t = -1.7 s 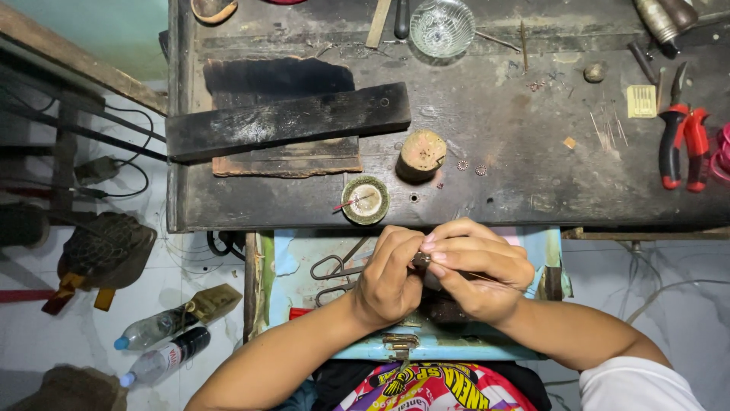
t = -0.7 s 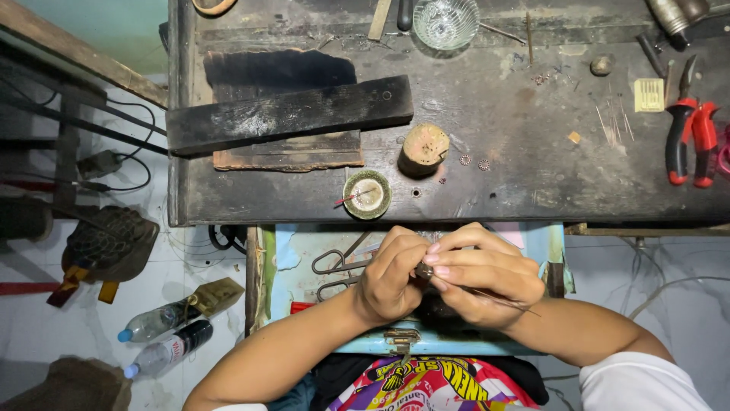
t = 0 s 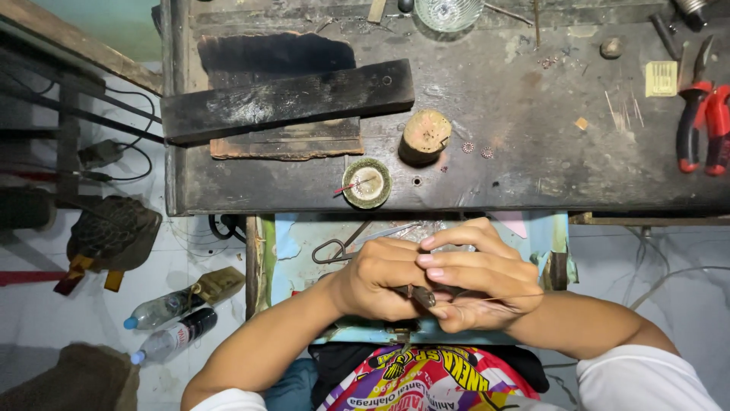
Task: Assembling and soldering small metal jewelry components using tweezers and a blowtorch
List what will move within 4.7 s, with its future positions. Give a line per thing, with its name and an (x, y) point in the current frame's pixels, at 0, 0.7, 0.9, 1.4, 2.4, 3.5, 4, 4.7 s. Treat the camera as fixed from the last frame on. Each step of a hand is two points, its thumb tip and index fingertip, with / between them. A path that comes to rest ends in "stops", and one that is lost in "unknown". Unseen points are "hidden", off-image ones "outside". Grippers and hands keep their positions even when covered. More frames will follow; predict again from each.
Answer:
small pliers with worn red handles: (415, 295) (407, 292) (406, 290) (403, 283) (408, 267) (416, 279) stops
thin copper wire: (485, 304) (478, 299) (477, 298) (476, 293) (477, 264) (421, 224) hidden hidden
left hand: (442, 303)/(427, 294) (424, 292)/(416, 291) (430, 294)/(408, 294) (431, 287)/(407, 289) (421, 269)/(426, 276) (408, 228)/(427, 234) (374, 234)/(392, 224) (372, 195)/(383, 201)
right hand: (437, 312)/(432, 270) (425, 312)/(430, 305) (420, 312)/(427, 309) (418, 302)/(426, 302) (421, 269)/(429, 268) (431, 226)/(429, 232) (443, 201)/(444, 178) (460, 183)/(452, 160)

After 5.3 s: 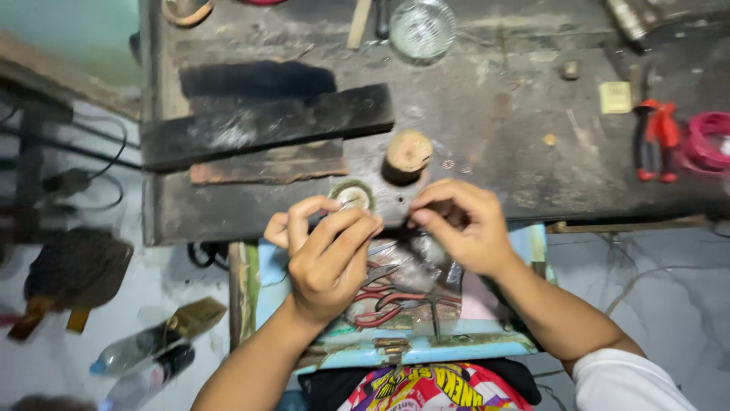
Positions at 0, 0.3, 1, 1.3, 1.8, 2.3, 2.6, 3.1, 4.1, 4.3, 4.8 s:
thin copper wire: hidden hidden hidden hidden hidden (370, 236) (366, 230) (368, 237) (400, 245) (400, 243) (406, 248)
small copper coil ring: (412, 213) hidden hidden hidden hidden hidden hidden (421, 238) (409, 243) stops
left hand: (371, 223)/(381, 224) (391, 236)/(397, 247) (398, 212)/(396, 215) (366, 228)/(365, 224) (367, 240)/(372, 231) (358, 235)/(364, 232) (347, 237)/(351, 226) (355, 241)/(362, 238) (389, 259)/(397, 247) (391, 259)/(399, 247) (395, 261)/(401, 251)
right hand: (414, 212)/(413, 208) (428, 217)/(424, 211) (431, 227)/(438, 209) (422, 242)/(427, 219) (418, 243)/(423, 220) (422, 246)/(425, 223) (426, 236)/(425, 215) (419, 248)/(419, 226) (411, 249)/(412, 235) (411, 248)/(413, 236) (414, 250)/(414, 244)

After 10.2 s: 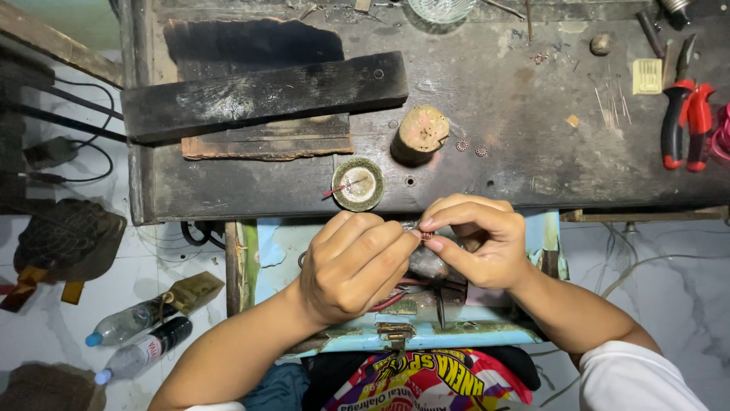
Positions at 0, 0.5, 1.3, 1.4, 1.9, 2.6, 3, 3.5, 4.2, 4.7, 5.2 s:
small pliers with worn red handles: (407, 289) (407, 289) (407, 289) (407, 289) (407, 289) (407, 289) (470, 299) (420, 245) (449, 254) (442, 252) (443, 250)
thin copper wire: (419, 233) (417, 233) (413, 230) (412, 229) (380, 220) (440, 188) (443, 191) (432, 202) (394, 229) (385, 223) (386, 222)
small copper coil ring: (428, 235) (426, 236) (425, 235) (425, 234) (431, 228) (473, 198) (480, 203) (472, 214) (461, 246) (451, 245) (449, 244)
left hand: (405, 247)/(412, 242) (405, 244)/(412, 239) (410, 243)/(413, 237) (410, 244)/(412, 236) (420, 285)/(404, 270) (420, 282)/(421, 278) (453, 300)/(452, 296) (403, 244)/(429, 230) (424, 266)/(431, 226) stops
right hand: (427, 238)/(427, 230) (426, 239)/(428, 233) (425, 237)/(426, 232) (425, 236)/(424, 231) (437, 222)/(437, 218) (471, 202)/(475, 191) (478, 207)/(482, 198) (473, 220)/(476, 209) (464, 250)/(464, 240) (455, 247)/(456, 239) (454, 246)/(454, 236)

